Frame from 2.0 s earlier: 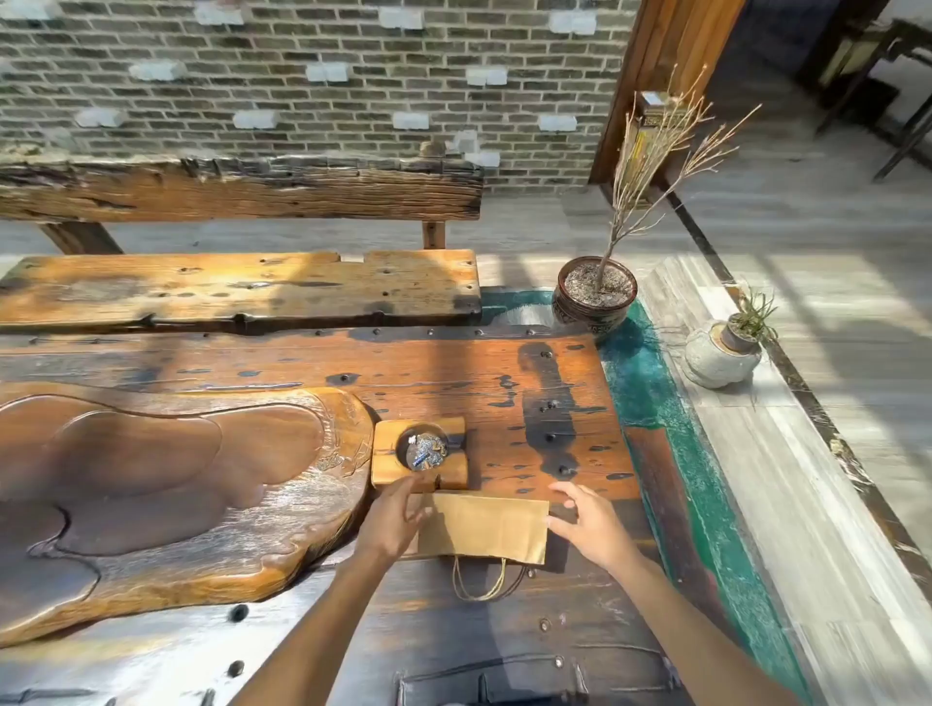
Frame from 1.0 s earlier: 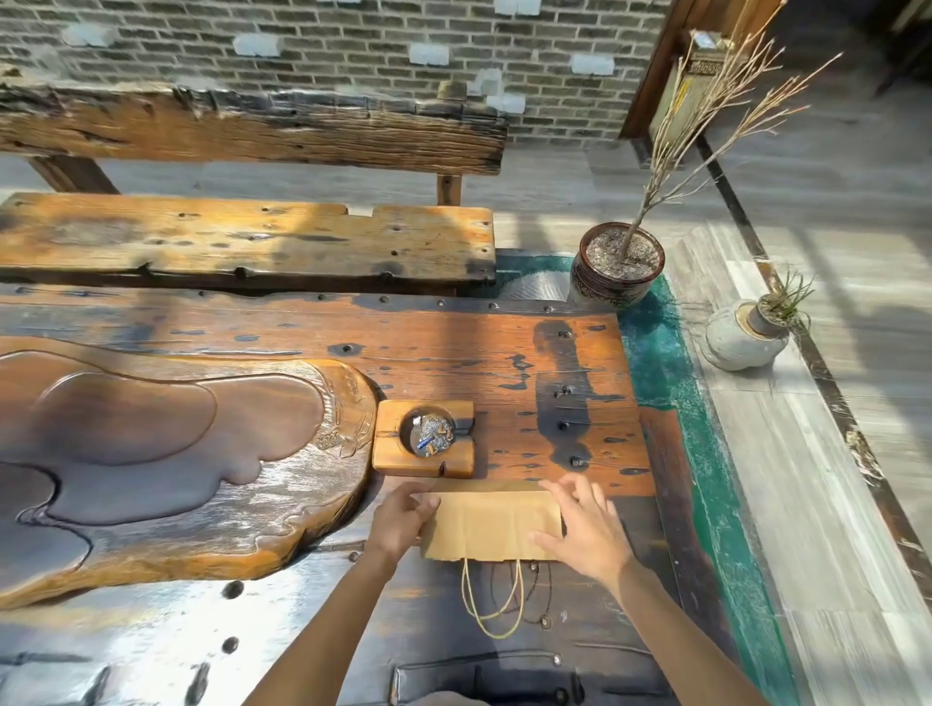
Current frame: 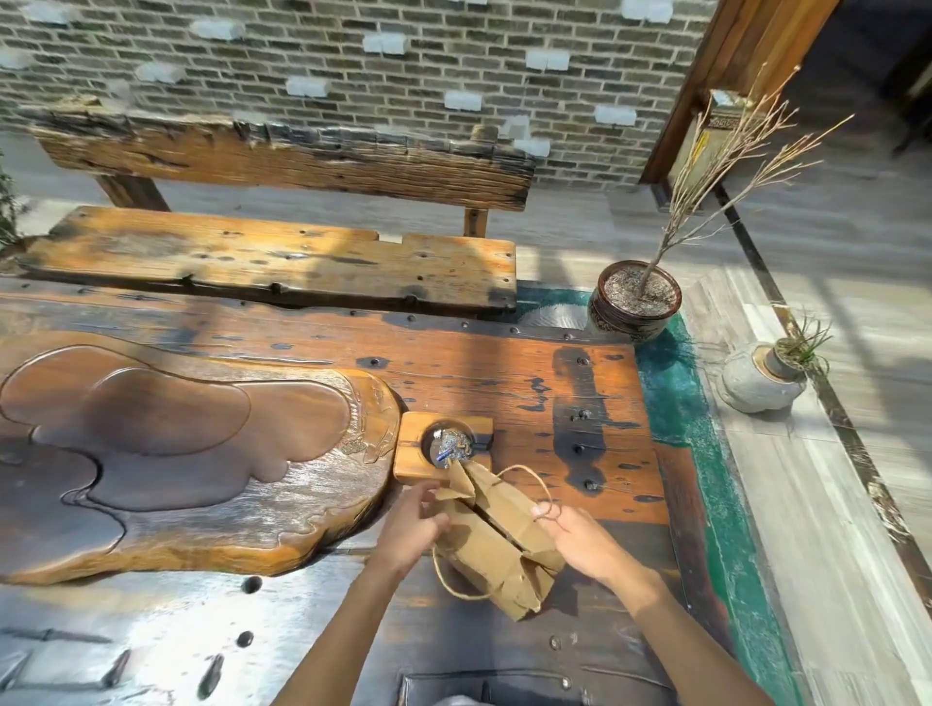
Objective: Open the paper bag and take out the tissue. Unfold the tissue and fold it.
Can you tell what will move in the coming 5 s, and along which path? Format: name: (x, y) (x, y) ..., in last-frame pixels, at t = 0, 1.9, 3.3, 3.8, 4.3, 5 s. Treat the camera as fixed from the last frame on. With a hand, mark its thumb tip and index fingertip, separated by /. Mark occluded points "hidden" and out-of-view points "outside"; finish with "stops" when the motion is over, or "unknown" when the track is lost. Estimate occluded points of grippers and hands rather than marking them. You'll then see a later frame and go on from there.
brown paper bag: (497, 539) (526, 576) (529, 584) (535, 591) (544, 581) (543, 628)
white tissue: hidden (505, 575) hidden hidden (510, 568) (563, 536)
left hand: (444, 522)/(448, 491) (453, 555)/(453, 554) (474, 601)/(463, 567) (483, 594)/(467, 566) (466, 586)/(466, 563) (487, 502)/(488, 510)
right hand: (539, 519)/(528, 530) (548, 594)/(572, 586) unknown

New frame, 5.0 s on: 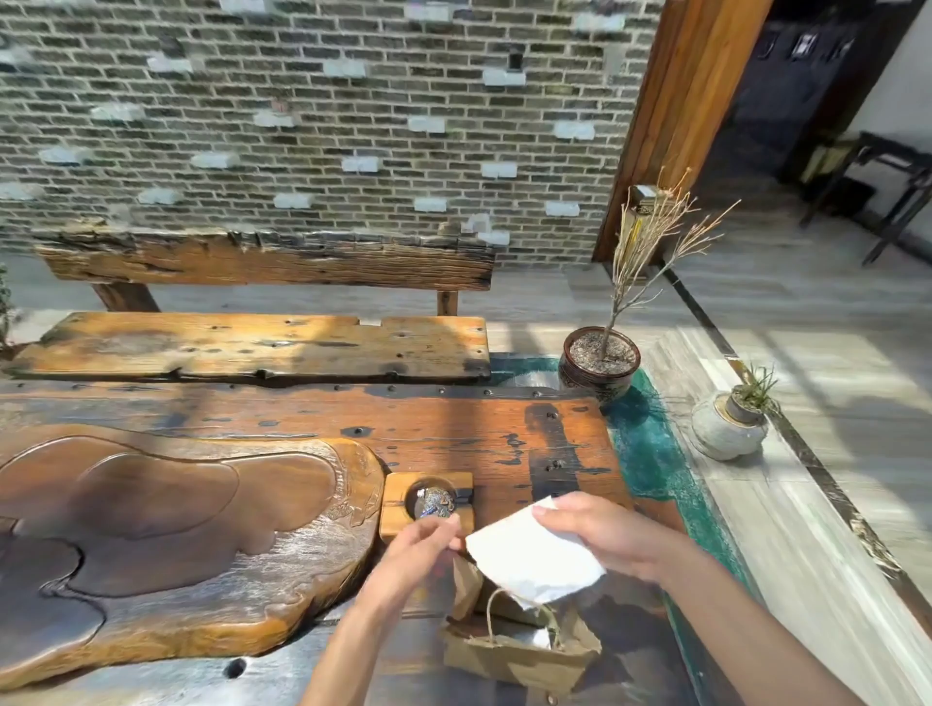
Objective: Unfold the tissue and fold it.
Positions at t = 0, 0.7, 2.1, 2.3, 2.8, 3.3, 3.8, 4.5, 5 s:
white tissue: (533, 553) (538, 375) (543, 301) (542, 308) (548, 316) (551, 311) (555, 300) (552, 282) (567, 320)
left hand: (461, 524)/(464, 534) (510, 344)/(525, 329) (473, 275)/(505, 268) (470, 280)/(502, 283) (470, 272)/(512, 278) (524, 267)/(524, 253) (527, 249)/(523, 278) (514, 201)/(503, 276) (566, 212)/(564, 245)
right hand: (528, 514)/(523, 533) (583, 338)/(537, 349) (613, 285)/(598, 252) (620, 296)/(600, 287) (603, 262)/(598, 250) (616, 252)/(615, 235) (633, 239)/(616, 241) (610, 191)/(600, 265) (600, 230)/(581, 243)

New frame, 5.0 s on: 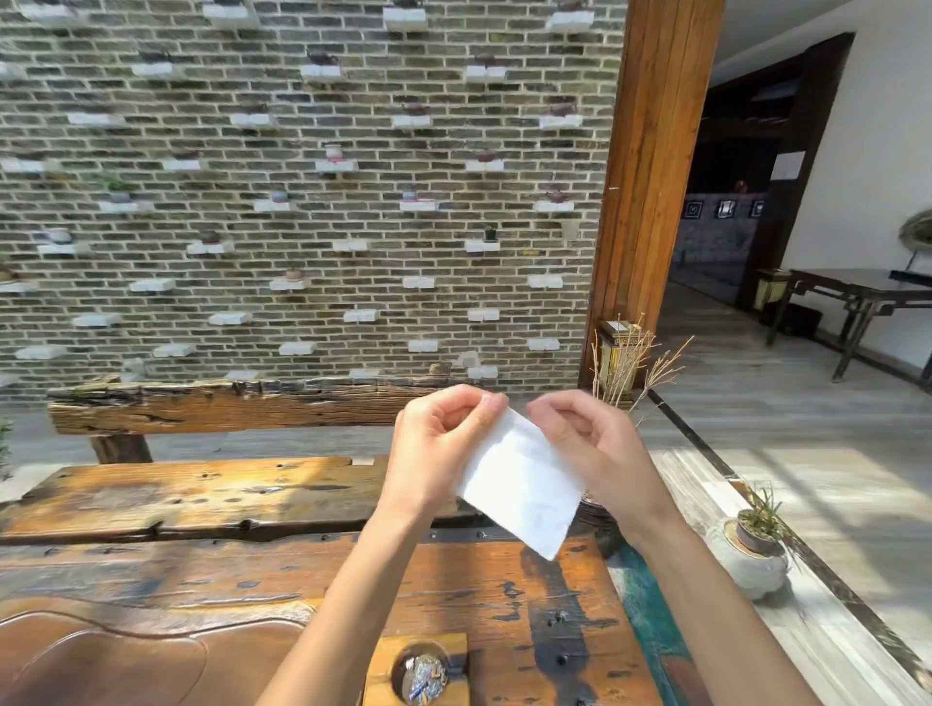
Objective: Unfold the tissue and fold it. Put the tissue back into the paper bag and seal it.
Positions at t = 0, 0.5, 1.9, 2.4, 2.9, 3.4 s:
white tissue: (520, 479) (522, 448) (537, 483) (536, 466) (532, 619) outside
left hand: (506, 397)/(510, 419) (518, 412)/(530, 424) (527, 413)/(532, 452) (503, 442)/(510, 460) (539, 568)/(516, 574) outside
right hand: (533, 409)/(524, 416) (544, 409)/(536, 444) (539, 424)/(526, 432) (578, 437)/(564, 442) (519, 591)/(521, 611) (570, 689)/outside

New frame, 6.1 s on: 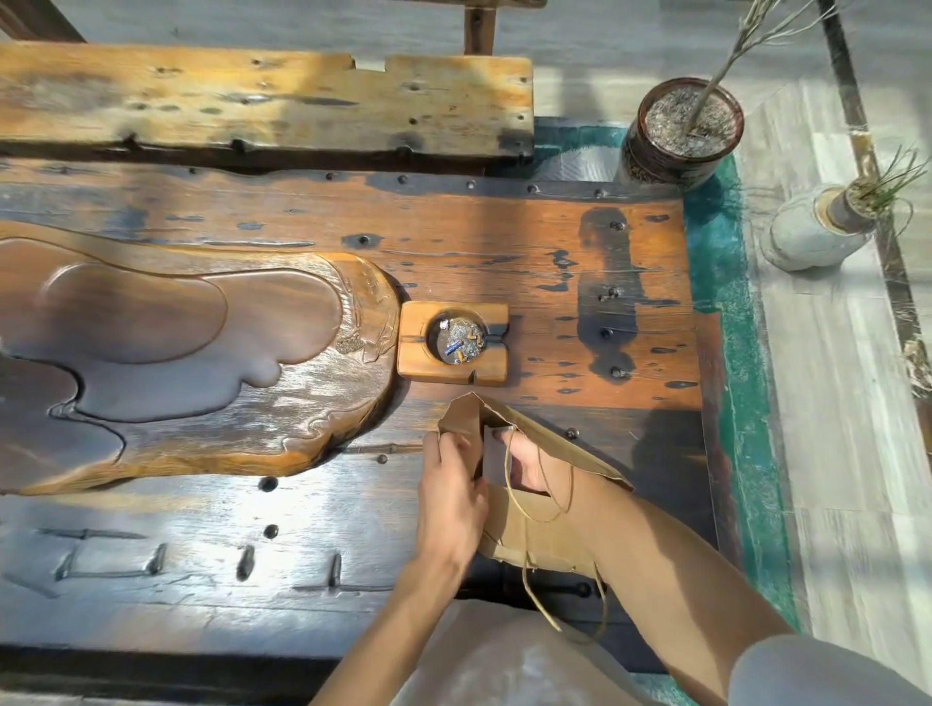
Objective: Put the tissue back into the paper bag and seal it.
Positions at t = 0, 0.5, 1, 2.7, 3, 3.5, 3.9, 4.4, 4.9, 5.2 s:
brown paper bag: (527, 492) (542, 486) (550, 480) (563, 490) (568, 487) (563, 490) (563, 485) (576, 481) (584, 484) (584, 487)
small blue and white container with round white lid: hidden hidden (557, 488) (562, 492) (566, 482) (551, 473) (566, 477) (585, 483) stops
left hand: (475, 486)/(469, 448) (479, 480)/(476, 446) (471, 493)/(472, 443) (517, 509)/(482, 408) (517, 507)/(482, 409) (514, 506)/(480, 412) (511, 505)/(482, 413) (519, 497)/(480, 412) (499, 477)/(508, 430) (456, 378)/(470, 395)

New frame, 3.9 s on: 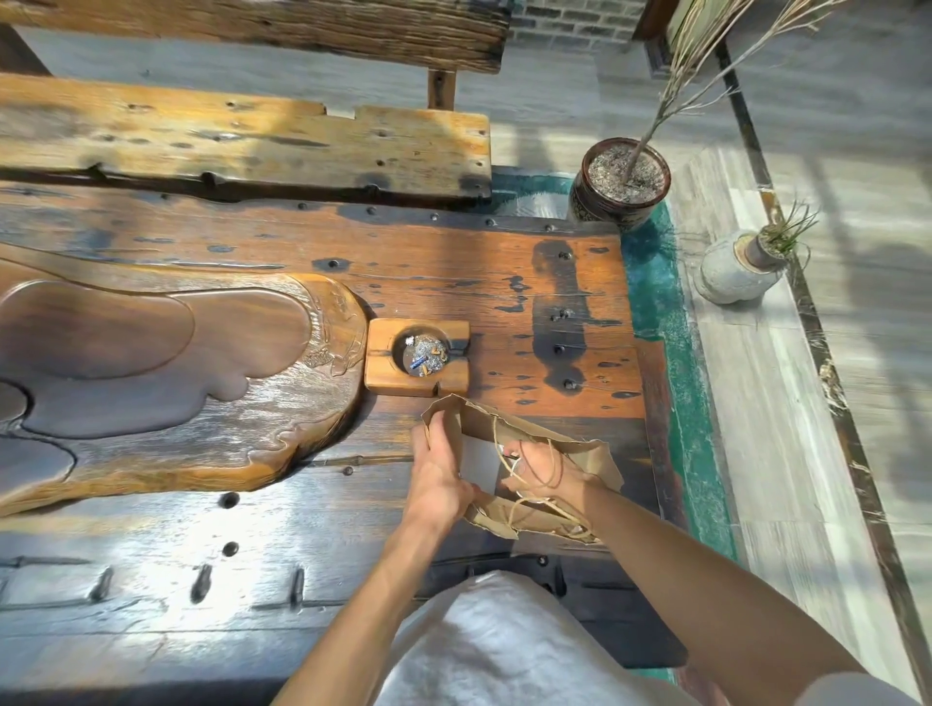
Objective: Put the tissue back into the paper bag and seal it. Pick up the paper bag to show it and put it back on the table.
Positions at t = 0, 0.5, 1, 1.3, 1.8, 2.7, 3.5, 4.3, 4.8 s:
brown paper bag: (518, 472) (529, 465) (533, 462) (533, 467) (525, 479) (513, 482) (506, 473) (561, 321) outside
left hand: (473, 498)/(445, 413) (480, 491)/(443, 414) (461, 470)/(469, 428) (420, 370)/(434, 390) (469, 418)/(479, 443) (492, 467)/(498, 449) (451, 469)/(453, 465) (483, 268)/(481, 257) outside
right hand: (503, 484)/(509, 452) (545, 465)/(545, 444) (602, 460)/(619, 444) (592, 443)/(608, 437) (631, 416)/(599, 431) (513, 476)/(509, 456) (557, 480)/(551, 465) (663, 299)/(663, 309) outside

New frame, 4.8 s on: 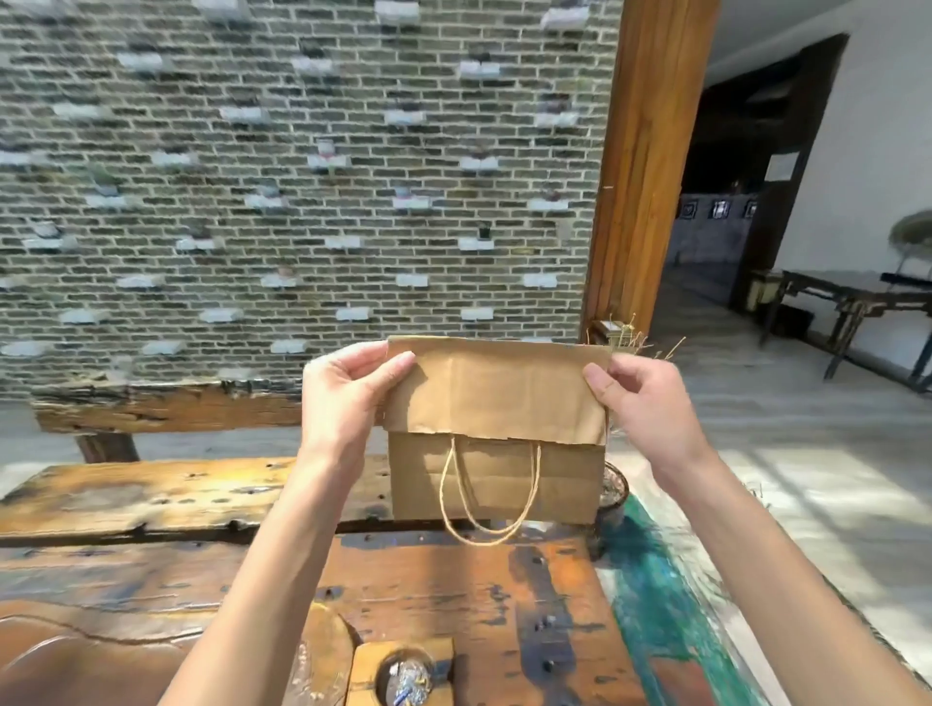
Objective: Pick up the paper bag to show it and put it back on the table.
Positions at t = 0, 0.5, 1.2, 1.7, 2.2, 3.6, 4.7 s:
brown paper bag: (497, 431) (450, 386) outside hidden hidden outside outside
left hand: (414, 357)/(398, 349) (334, 309)/(325, 296) unknown
right hand: (585, 364)/(601, 399) (541, 302)/(523, 318) outside unknown

